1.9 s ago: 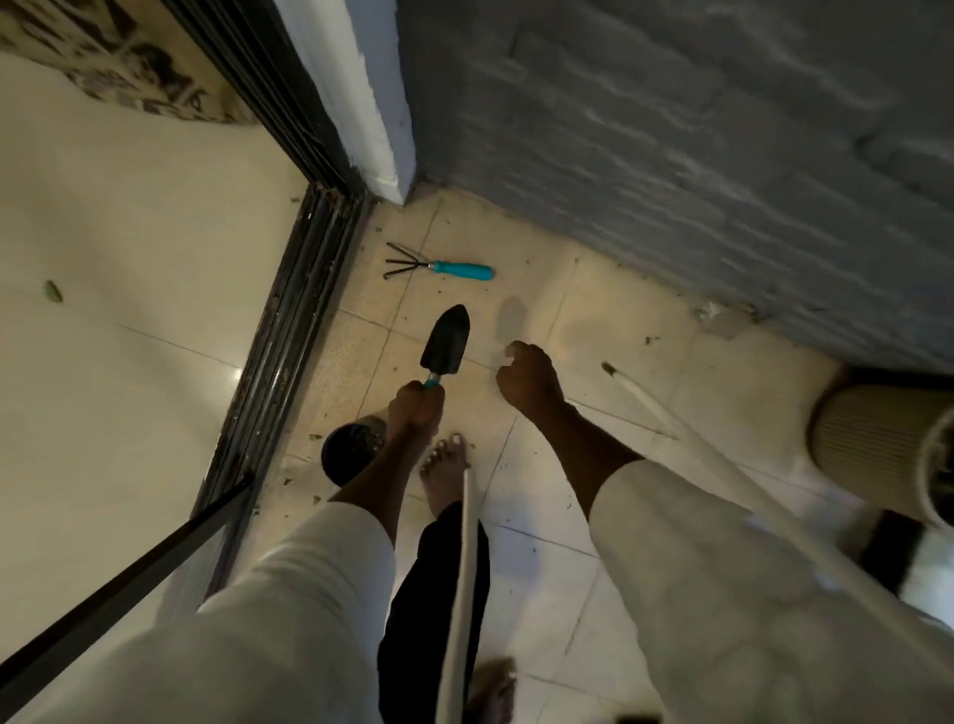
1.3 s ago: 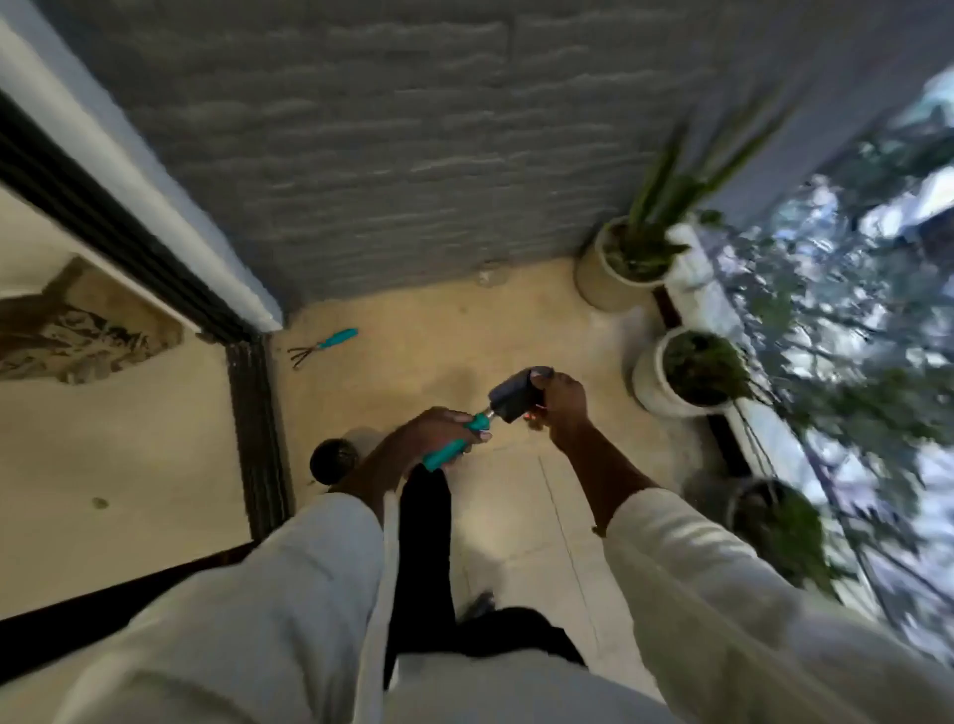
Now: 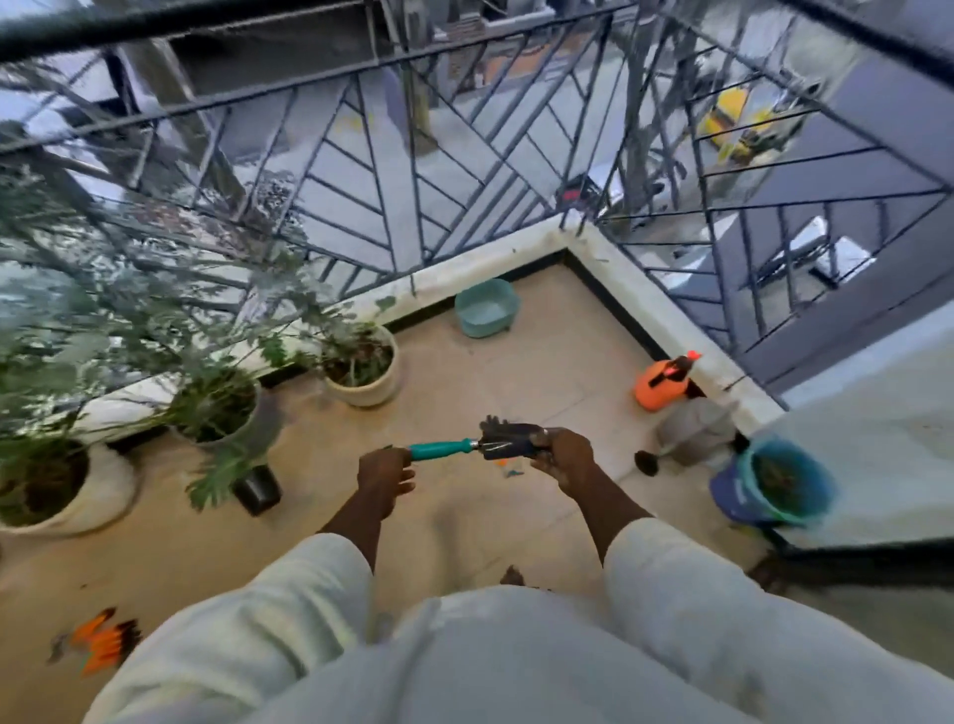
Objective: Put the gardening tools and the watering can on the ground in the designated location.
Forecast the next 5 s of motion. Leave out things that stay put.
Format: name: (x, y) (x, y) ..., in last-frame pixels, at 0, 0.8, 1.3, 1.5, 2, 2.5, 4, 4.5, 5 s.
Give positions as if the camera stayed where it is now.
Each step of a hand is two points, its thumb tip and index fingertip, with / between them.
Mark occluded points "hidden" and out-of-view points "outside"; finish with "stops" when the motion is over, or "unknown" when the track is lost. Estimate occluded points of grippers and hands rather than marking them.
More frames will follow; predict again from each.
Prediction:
teal-handled garden trowel: (475, 445) hidden hidden hidden (494, 269) (520, 226) hidden hidden hidden
left hand: (409, 456)/(409, 454) (504, 301)/(501, 310) unknown

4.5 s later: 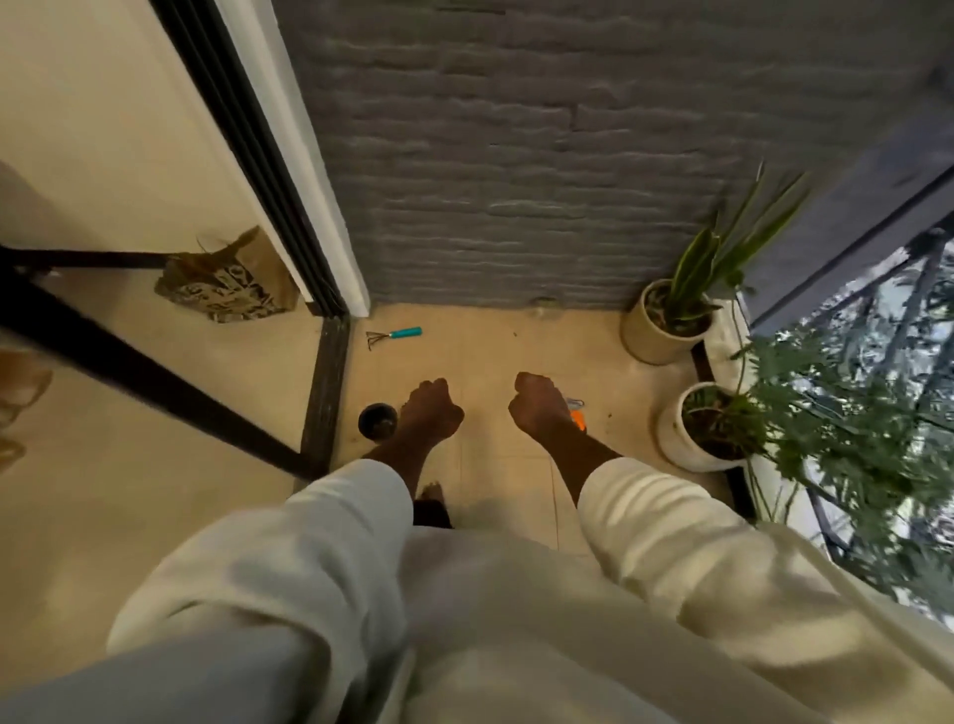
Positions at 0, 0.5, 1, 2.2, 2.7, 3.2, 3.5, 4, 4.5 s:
teal-handled three-prong cultivator: (392, 334) (392, 334) (392, 334) (446, 277) (498, 237) (581, 337) (611, 425) (596, 495) (548, 520)
left hand: (451, 408)/(442, 392) (433, 288)/(428, 284) (419, 318)/(411, 310) (451, 279)/(452, 277) (512, 229)/(508, 240) (601, 343)/(591, 352) (622, 444)/(616, 448) (593, 517)/(589, 513) (538, 536)/(535, 539)
right hand: (522, 402)/(521, 393) (497, 281)/(496, 279) (480, 296)/(478, 287) (485, 284)/(489, 276) (547, 268)/(562, 264) (615, 394)/(631, 401) (621, 493)/(637, 500) (550, 552)/(560, 574) (469, 556)/(472, 579)

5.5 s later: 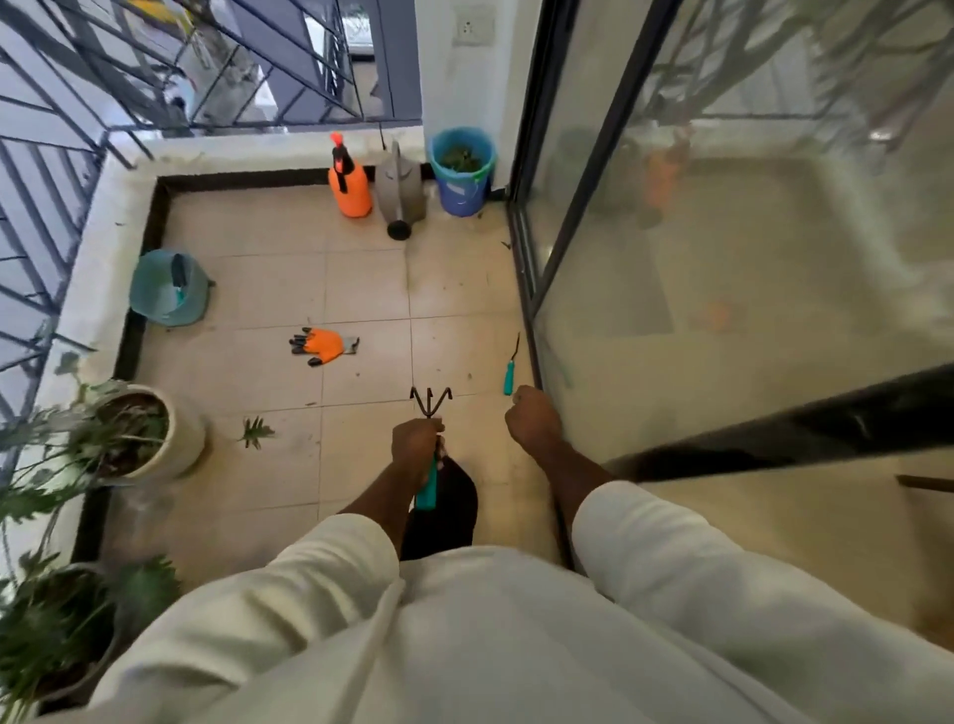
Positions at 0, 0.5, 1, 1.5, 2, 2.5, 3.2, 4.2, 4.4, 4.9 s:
teal-handled three-prong cultivator: (428, 440) (444, 331) (459, 368) (459, 358) (424, 259) (352, 205) (188, 135) (62, 113) (49, 130) (78, 177)
teal-handled weeder: (511, 364) (511, 364) (511, 362) (502, 360) (462, 261) (403, 193) (240, 110) (53, 84) (41, 111) (66, 181)
left hand: (441, 425)/(446, 433) (453, 325)/(457, 326) (462, 362)/(467, 366) (459, 349)/(465, 354) (427, 247)/(432, 250) (349, 193)/(355, 194) (183, 129)/(184, 127) (48, 103)/(68, 120) (38, 122)/(54, 135) (69, 180)/(75, 179)
right hand: (519, 411)/(518, 404) (508, 327)/(507, 330) (507, 362)/(513, 361) (495, 362)/(499, 360) (458, 243)/(455, 248) (397, 171)/(395, 183) (222, 89)/(224, 91) (46, 62)/(40, 57) (34, 90)/(30, 86) (56, 165)/(44, 155)

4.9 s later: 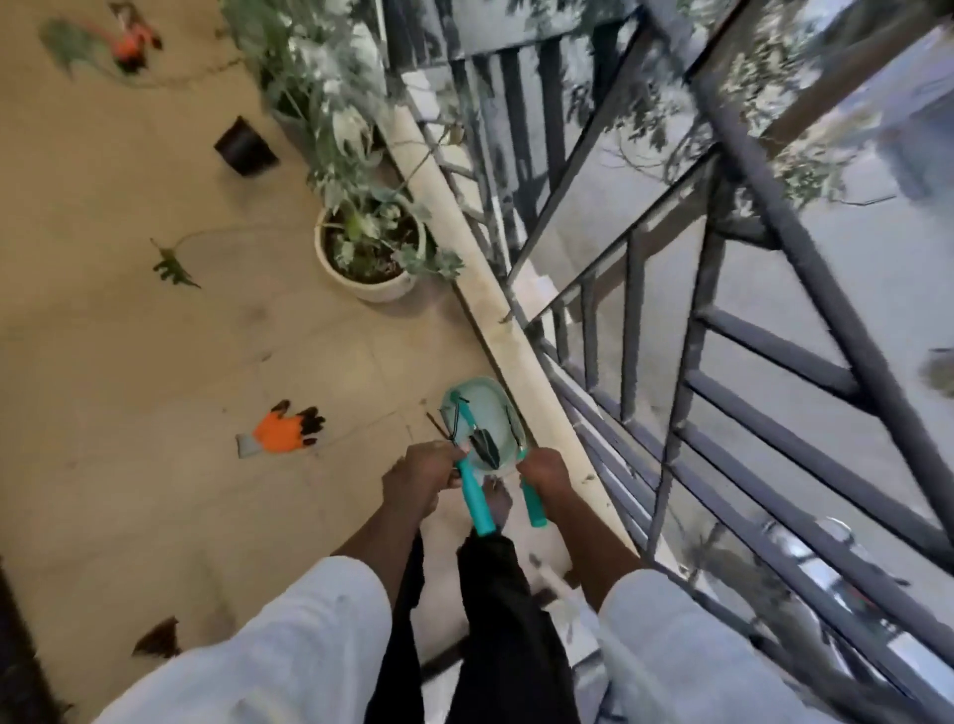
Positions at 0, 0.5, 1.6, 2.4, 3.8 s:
teal-handled three-prong cultivator: (462, 463) (476, 445) hidden hidden hidden
teal-handled weeder: (525, 463) (504, 435) hidden hidden hidden
orange and black gardening glove: (279, 431) (279, 431) (279, 431) (279, 434) outside
left hand: (470, 452)/(464, 457) (477, 441)/(475, 446) (353, 452)/(345, 440) (171, 485)/(170, 479) outside
right hand: (526, 474)/(526, 475) (504, 438)/(501, 441) (414, 452)/(411, 455) (238, 444)/(245, 439) outside

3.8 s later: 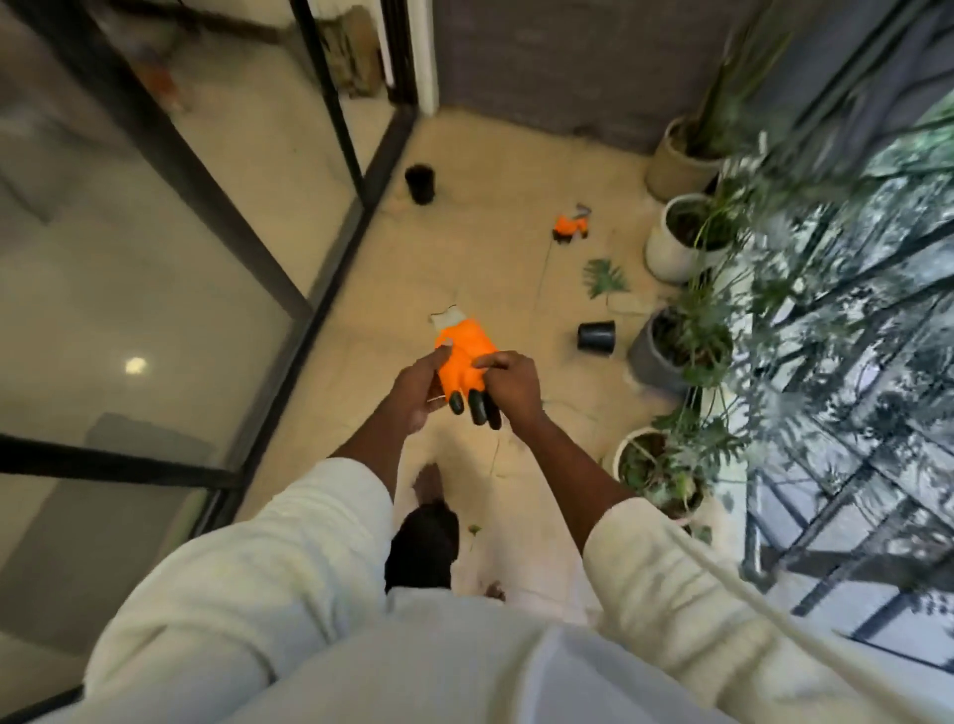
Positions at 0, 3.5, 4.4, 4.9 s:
orange and black gardening glove: (465, 361) (585, 180) (536, 384) (567, 557)
orange and black gardening glove: (571, 225) (664, 19) (554, 385) (590, 582)
left hand: (456, 346)/(459, 365) (595, 127)/(597, 141) (562, 364)/(567, 390) (601, 562)/(609, 579)
right hand: (493, 381)/(474, 371) (658, 29)/(660, 15) (479, 374)/(464, 383) (539, 592)/(542, 598)

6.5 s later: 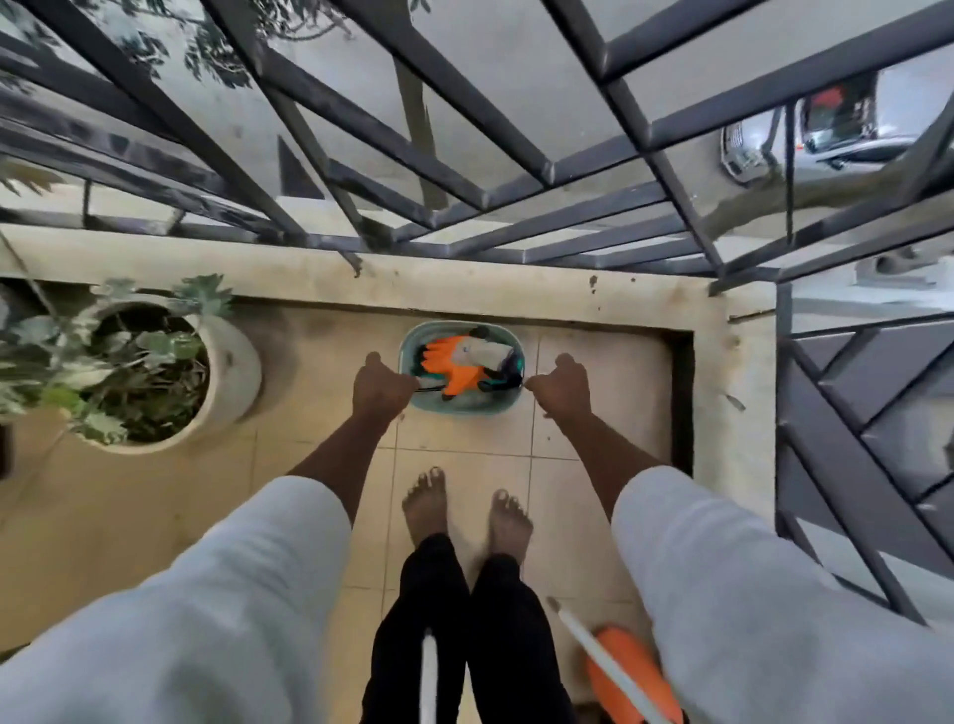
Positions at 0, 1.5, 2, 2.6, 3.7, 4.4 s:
left hand: (415, 381)/(374, 359) outside outside outside outside outside
right hand: (519, 383)/(548, 368) outside outside outside outside outside

